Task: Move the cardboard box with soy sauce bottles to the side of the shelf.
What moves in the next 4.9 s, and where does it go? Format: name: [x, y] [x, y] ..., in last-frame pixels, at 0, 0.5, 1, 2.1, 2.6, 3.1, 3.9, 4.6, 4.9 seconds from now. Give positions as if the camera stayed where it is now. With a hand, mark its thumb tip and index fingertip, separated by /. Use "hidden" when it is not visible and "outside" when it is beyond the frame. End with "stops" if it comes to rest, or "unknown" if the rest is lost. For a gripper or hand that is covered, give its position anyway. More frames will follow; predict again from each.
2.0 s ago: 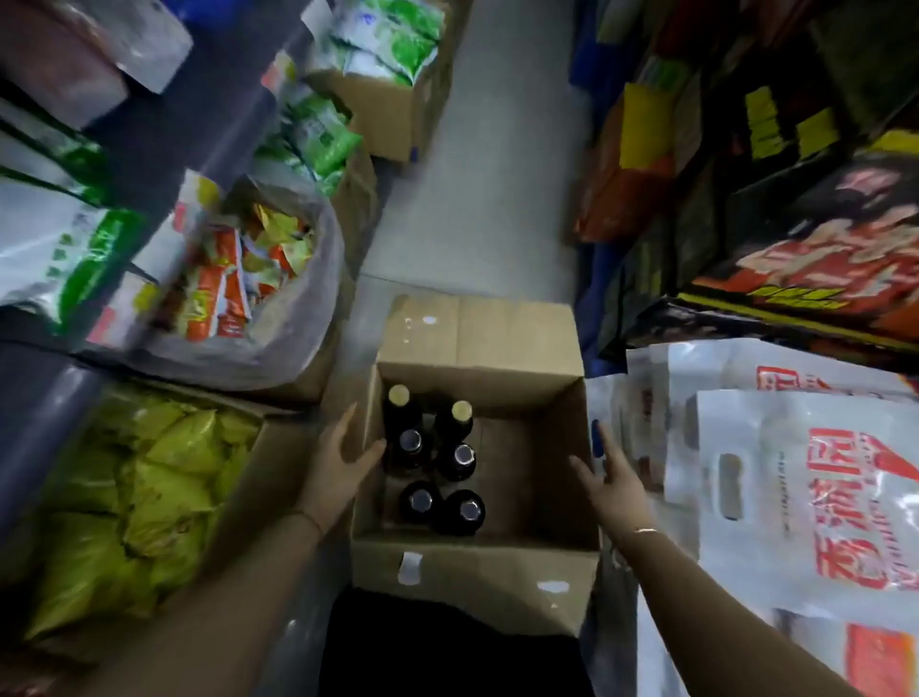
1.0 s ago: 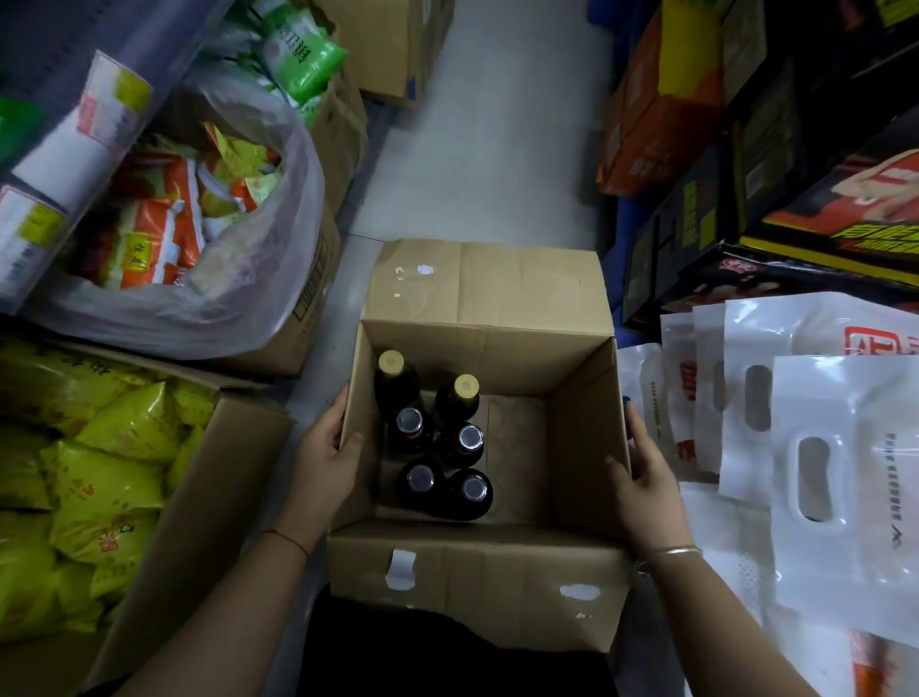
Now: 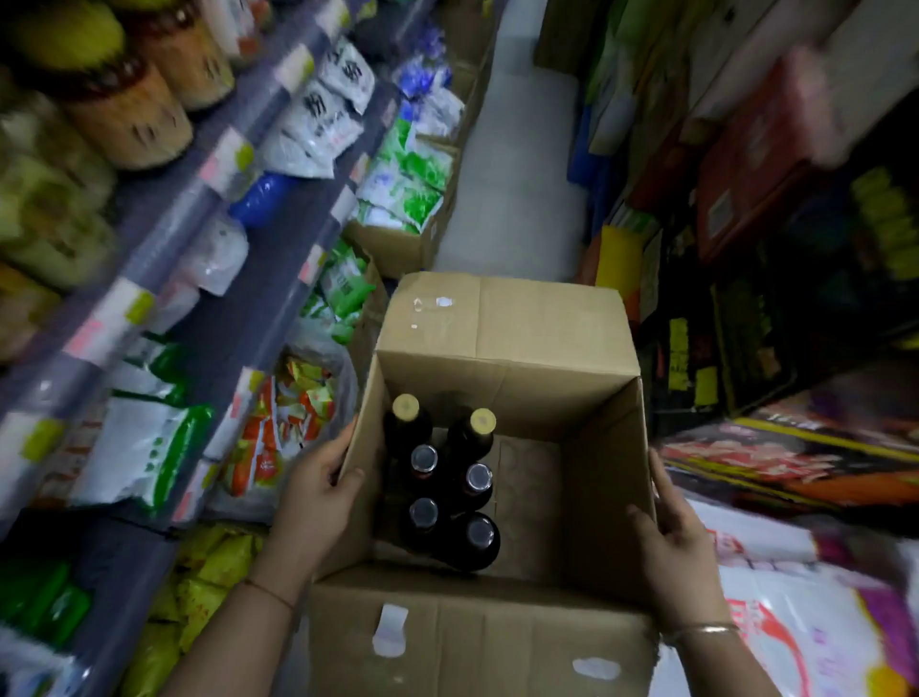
open cardboard box: [500, 489] [539, 154] outside outside outside outside [548, 48] [549, 68] [547, 79]
left hand: [356, 470]/[358, 418] [365, 144]/[374, 93] outside outside outside outside [501, 37]/[499, 25] [506, 52]/[506, 40] [506, 63]/[506, 52]
right hand: [630, 513]/[642, 447] [714, 175]/[740, 101] outside outside outside outside [597, 40]/[602, 19] [592, 62]/[599, 48] [589, 70]/[596, 58]

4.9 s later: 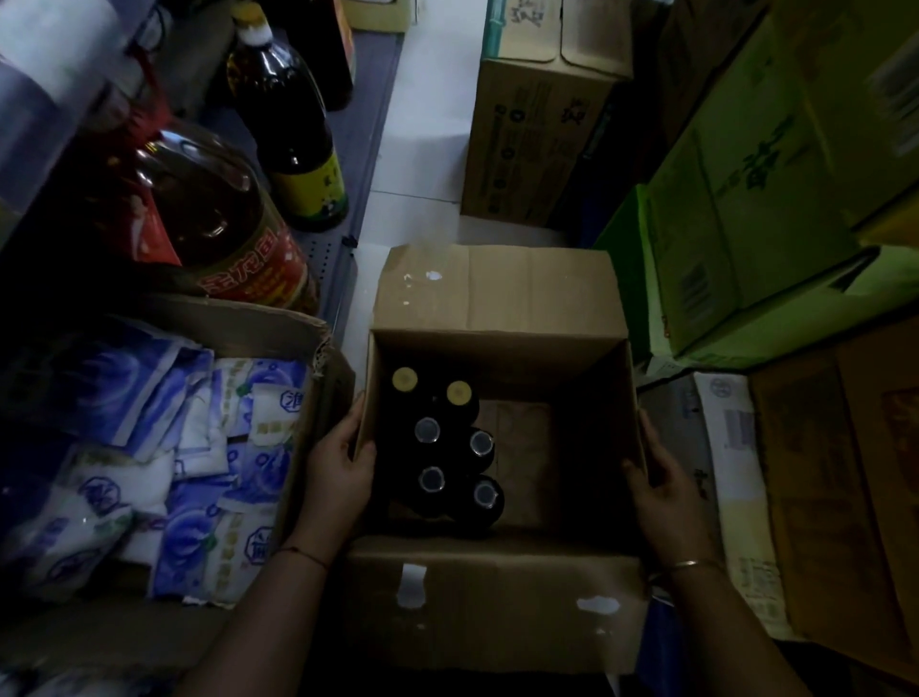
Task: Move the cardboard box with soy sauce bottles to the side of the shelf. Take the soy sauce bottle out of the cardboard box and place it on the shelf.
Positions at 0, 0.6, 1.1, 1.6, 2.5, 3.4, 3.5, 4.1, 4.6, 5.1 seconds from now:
red-label soy sauce bottle: [431, 492] [431, 492] [433, 507] [438, 496] [444, 447] hidden hidden hidden hidden hidden
red-label soy sauce bottle: [481, 503] [481, 503] [488, 514] [486, 515] [633, 483] hidden hidden hidden hidden hidden
left hand: [371, 439]/[368, 387] [387, 453]/[352, 395] [460, 520]/[450, 461] [452, 505]/[450, 458] [493, 460]/[483, 406] unknown
right hand: [623, 457]/[637, 405] [617, 474]/[632, 424] [490, 536]/[489, 481] [490, 532]/[478, 491] [626, 508]/[612, 444] unknown

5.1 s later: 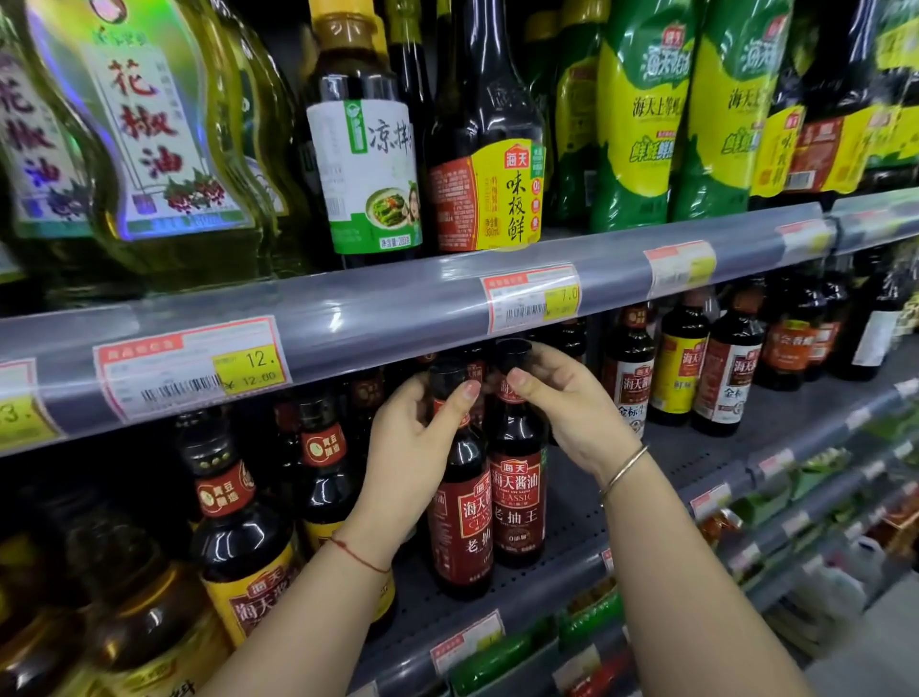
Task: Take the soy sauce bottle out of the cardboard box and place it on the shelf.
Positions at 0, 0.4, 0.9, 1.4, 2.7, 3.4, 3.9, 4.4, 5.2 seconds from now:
red-label soy sauce bottle: [459, 489] [459, 484] [457, 479] [474, 444] [506, 406] [506, 408] hidden hidden hidden
red-label soy sauce bottle: [515, 463] [516, 462] [517, 455] [527, 433] [553, 398] [554, 403] hidden hidden hidden
left hand: [476, 383]/[472, 375] [502, 453]/[436, 384] [508, 563]/[432, 497] [505, 507]/[459, 457] [535, 453]/[476, 404] outside/[714, 653] outside outside outside
right hand: [502, 376]/[496, 350] [532, 449]/[544, 384] [503, 532]/[535, 460] [519, 487]/[544, 428] [549, 433]/[569, 390] outside/[757, 691] outside outside outside

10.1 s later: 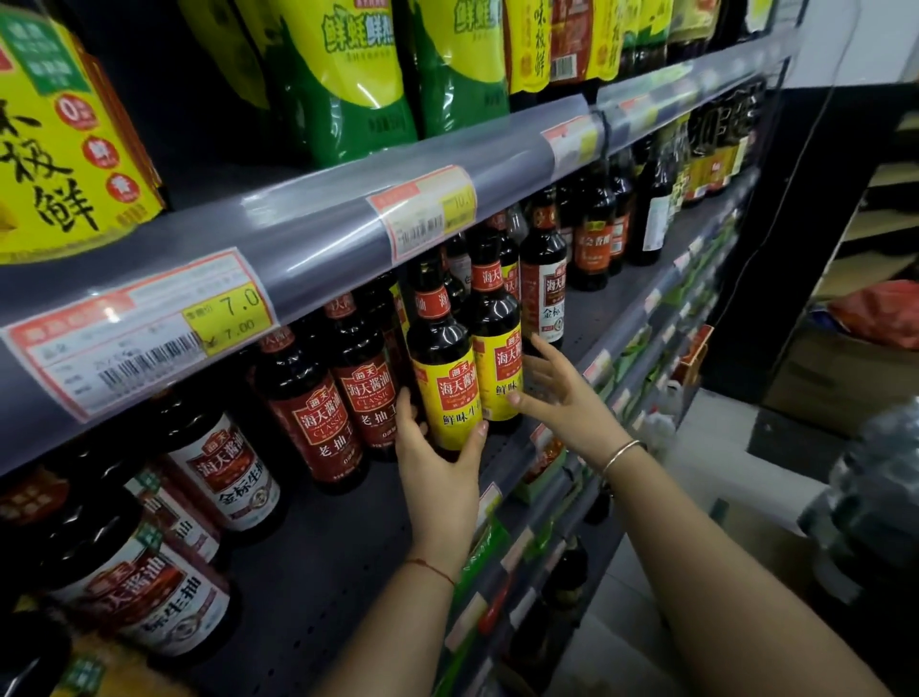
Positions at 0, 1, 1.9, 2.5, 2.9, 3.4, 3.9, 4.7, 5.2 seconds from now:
yellow-label soy sauce bottle: [445, 366] hidden hidden hidden hidden [329, 434] stops
gold-capped orange-label bottle: hidden hidden outside outside outside [562, 603] [357, 507] [238, 546] [247, 543]
gold-capped orange-label bottle: hidden hidden outside outside outside [681, 588] [452, 448] [331, 467] [331, 472]
left hand: [485, 423]/[408, 383] outside outside outside outside [597, 527]/[588, 497] [376, 396]/[353, 365] [240, 425]/[209, 408] [242, 442]/[195, 402]
right hand: [510, 396]/[528, 336] outside outside outside outside [675, 516]/[685, 465] [434, 359]/[427, 305] [293, 396]/[281, 364] [297, 414]/[289, 364]

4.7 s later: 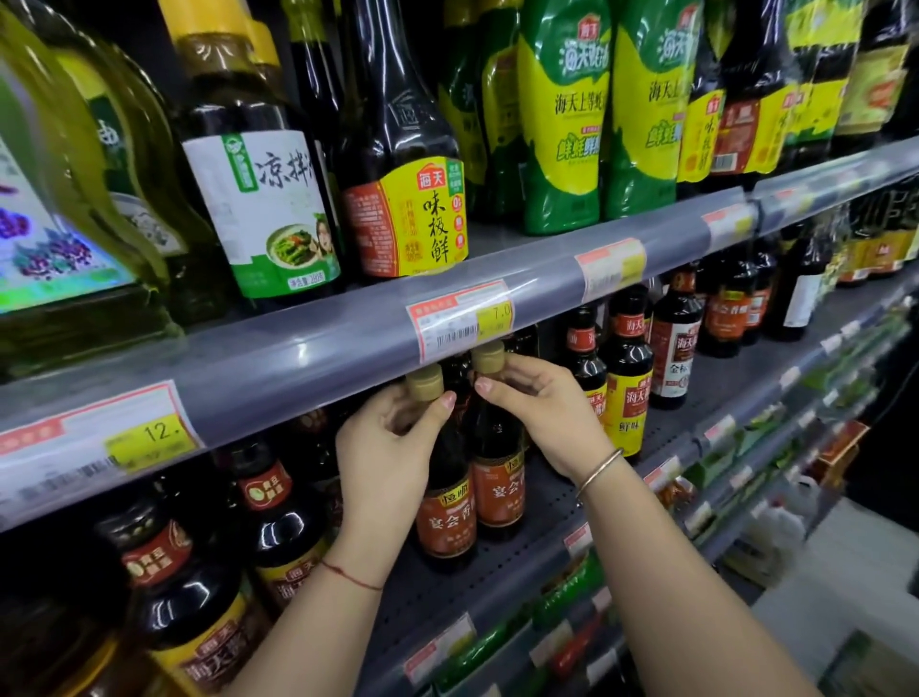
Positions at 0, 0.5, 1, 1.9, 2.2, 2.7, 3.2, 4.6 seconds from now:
gold-capped orange-label bottle: [441, 477] [440, 480] [434, 471] [434, 471] [433, 470] [433, 467] [433, 469] [423, 471]
left hand: [452, 397]/[441, 379] [451, 408]/[421, 377] [480, 517]/[407, 451] [469, 518]/[416, 462] [472, 514]/[412, 459] [476, 510]/[406, 458] [474, 522]/[407, 454] [459, 555]/[395, 466]
right hand: [479, 387]/[472, 363] [479, 401]/[476, 364] [489, 489]/[501, 407] [490, 493]/[500, 423] [487, 492]/[501, 420] [490, 494]/[502, 421] [492, 505]/[502, 422] [508, 526]/[537, 457]

